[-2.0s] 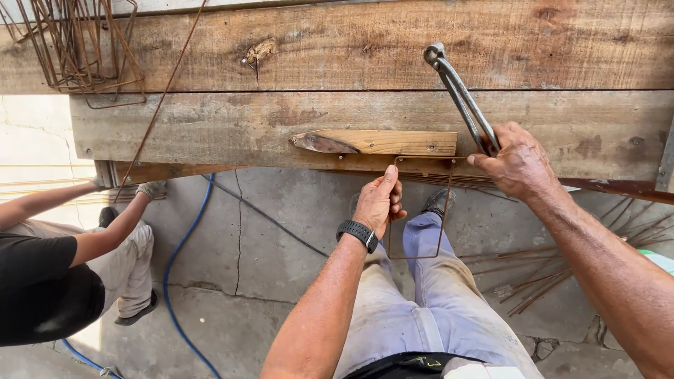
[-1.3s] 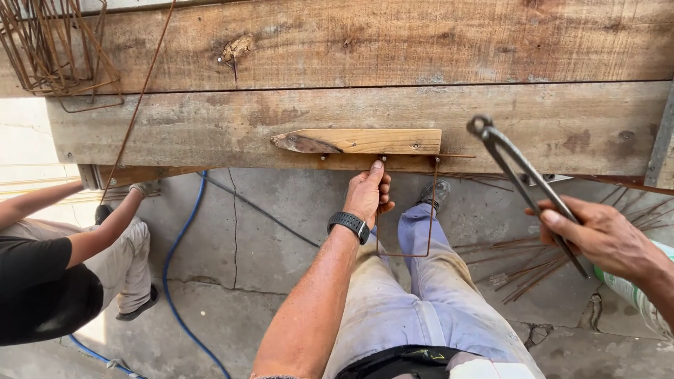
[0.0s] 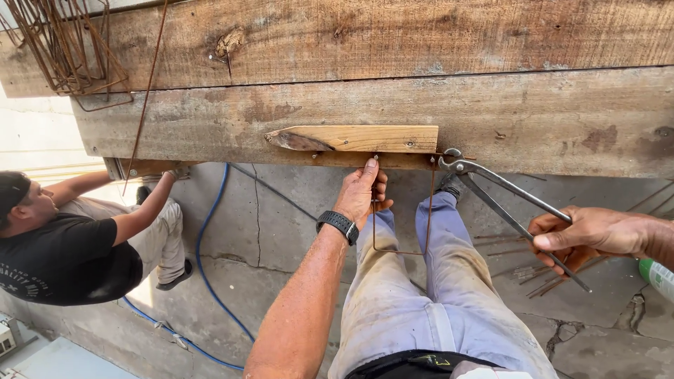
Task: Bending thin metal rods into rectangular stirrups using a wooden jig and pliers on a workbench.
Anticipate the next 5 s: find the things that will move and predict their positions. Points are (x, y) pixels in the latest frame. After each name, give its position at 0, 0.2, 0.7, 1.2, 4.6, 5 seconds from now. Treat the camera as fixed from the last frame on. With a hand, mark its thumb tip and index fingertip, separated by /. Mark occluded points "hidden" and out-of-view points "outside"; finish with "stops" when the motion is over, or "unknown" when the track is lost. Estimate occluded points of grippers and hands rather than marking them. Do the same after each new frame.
long steel pincer pliers: (508, 202) (496, 213) (411, 215) (388, 209) (587, 148) (540, 154)
thin rusty metal rod: (148, 89) (148, 89) (148, 89) (148, 89) (133, 38) (215, 161)
left hand: (375, 159)/(384, 180) (374, 159)/(384, 180) (375, 161)/(389, 182) (377, 161)/(377, 184) (126, 69)/(131, 62) (225, 165)/(221, 167)
right hand: (534, 244)/(553, 255) (508, 271)/(518, 270) (370, 262)/(374, 261) (338, 229)/(340, 226) (601, 201)/(612, 165) (572, 202)/(580, 183)

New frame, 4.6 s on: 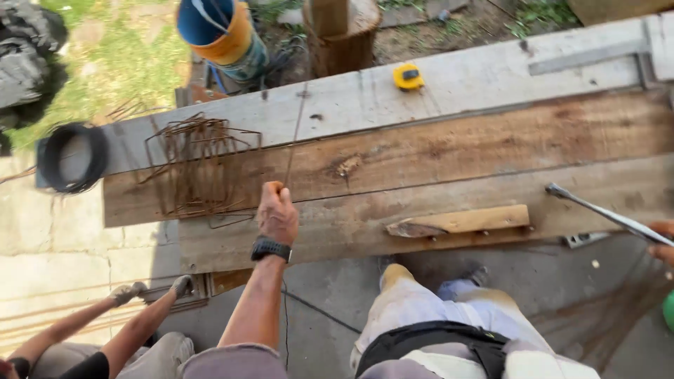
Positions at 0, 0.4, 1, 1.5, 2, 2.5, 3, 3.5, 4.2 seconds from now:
long steel pincer pliers: (613, 216) (611, 216) (610, 219) (614, 237) (629, 270) (614, 254) (607, 258) (602, 265) (507, 293)
thin rusty metal rod: (290, 168) (355, 258) (383, 247) (392, 246) (415, 243) (421, 242) (420, 242) (424, 242) (414, 245)
left hand: (284, 190)/(281, 186) (369, 257)/(359, 260) (381, 251)/(373, 248) (385, 247)/(375, 246) stops
right hand: (646, 252)/(637, 225) (655, 243)/(648, 232) (652, 240)/(642, 226) (632, 261)/(659, 279) (666, 286)/(634, 286) (649, 263)/(624, 269) (642, 265)/(623, 273) (642, 303)/(655, 296) (478, 320)/(477, 321)

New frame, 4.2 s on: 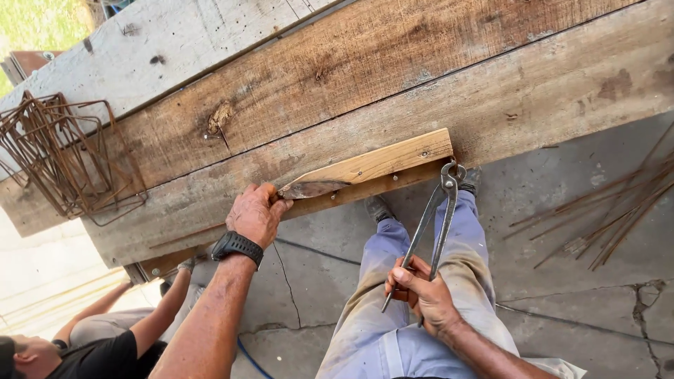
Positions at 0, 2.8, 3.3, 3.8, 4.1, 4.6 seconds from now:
long steel pincer pliers: (433, 232) hidden hidden hidden (491, 170) (536, 84)
thin rusty metal rod: (300, 201) (244, 306) (297, 290) (356, 271) (394, 259) (430, 168)
left hand: (288, 202)/(276, 204) (223, 312)/(229, 307) (265, 271)/(272, 261) (260, 273)/(275, 276) (292, 280)/(299, 269) (320, 203)/(330, 200)

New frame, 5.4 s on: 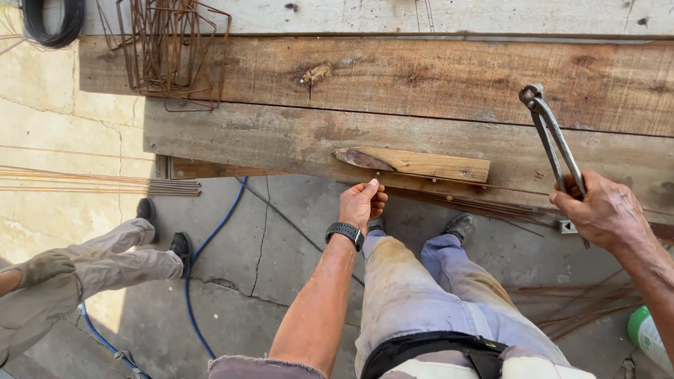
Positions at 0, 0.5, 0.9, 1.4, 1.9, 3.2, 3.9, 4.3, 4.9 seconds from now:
long steel pincer pliers: (555, 154) (573, 176) (582, 236) (566, 230) (564, 230) (519, 245) (448, 241) (442, 238) (498, 275)
thin rusty metal rod: (474, 184) (484, 182) (522, 190) (524, 189) (520, 191) (505, 201) (480, 214) stops
right hand: (554, 195)/(561, 192) (576, 220)/(588, 216) (611, 256)/(587, 250) (598, 243)/(570, 246) (593, 238)/(565, 239) (518, 300)/(518, 294) (409, 263)/(414, 264) (400, 254)/(405, 255) (467, 298)/(467, 295)

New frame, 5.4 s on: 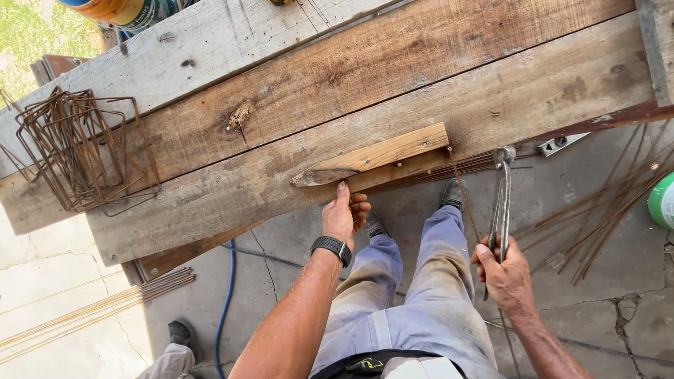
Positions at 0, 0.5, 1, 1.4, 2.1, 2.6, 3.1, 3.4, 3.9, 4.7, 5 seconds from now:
long steel pincer pliers: (499, 216) (518, 222) (549, 183) (491, 113) (497, 96) (569, 156) (544, 157) (539, 151) (536, 157) (472, 218) (465, 218)
thin rusty metal rod: (457, 177) (459, 173) (435, 131) (419, 147) (443, 150) (450, 146) (447, 145) (444, 146) stops
left hand: (342, 184)/(364, 199) (346, 188)/(359, 202) (360, 212)/(372, 217) (381, 175)/(402, 188) (394, 176)/(410, 195) (393, 168)/(412, 186) stops
right hand: (481, 248)/(484, 247) (492, 252)/(496, 251) (545, 237)/(542, 237) (520, 151)/(533, 148) (519, 132)/(528, 120) (597, 169)/(583, 171) (573, 154)/(548, 168) (569, 145)/(548, 161) (562, 164)/(594, 179) (464, 267)/(464, 261) (455, 264)/(452, 260)

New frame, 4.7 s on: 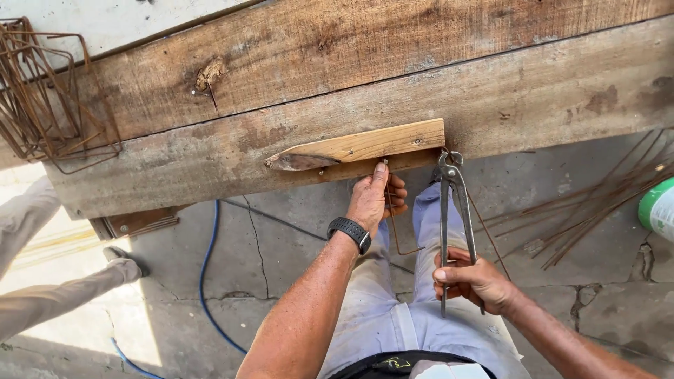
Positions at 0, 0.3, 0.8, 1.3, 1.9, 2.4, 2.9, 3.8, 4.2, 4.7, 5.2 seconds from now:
long steel pincer pliers: (456, 226) (448, 226) (452, 234) (441, 230) (417, 224) (414, 223) (440, 242) (548, 214) (453, 196) (443, 86) (451, 81)
thin rusty metal rod: (438, 153) (441, 152) (443, 153) (442, 154) (439, 154) (442, 154) (434, 157) (446, 149) (397, 216) (372, 199) (380, 190)
left hand: (382, 163)/(400, 186) (382, 164)/(400, 186) (383, 164)/(400, 189) (383, 165)/(399, 191) (384, 166)/(399, 191) (384, 165)/(399, 190) (384, 164)/(399, 191) (396, 189)/(405, 203) (366, 195)/(360, 187) (323, 199)/(334, 232) (317, 184)/(334, 216)
right hand: (437, 276)/(439, 268) (428, 273)/(427, 266) (457, 275)/(426, 271) (422, 281)/(407, 284) (382, 274)/(374, 272) (380, 271)/(370, 268) (422, 305)/(407, 266) (499, 287)/(509, 281) (486, 262)/(478, 257) (478, 163)/(481, 159) (481, 142)/(485, 133)

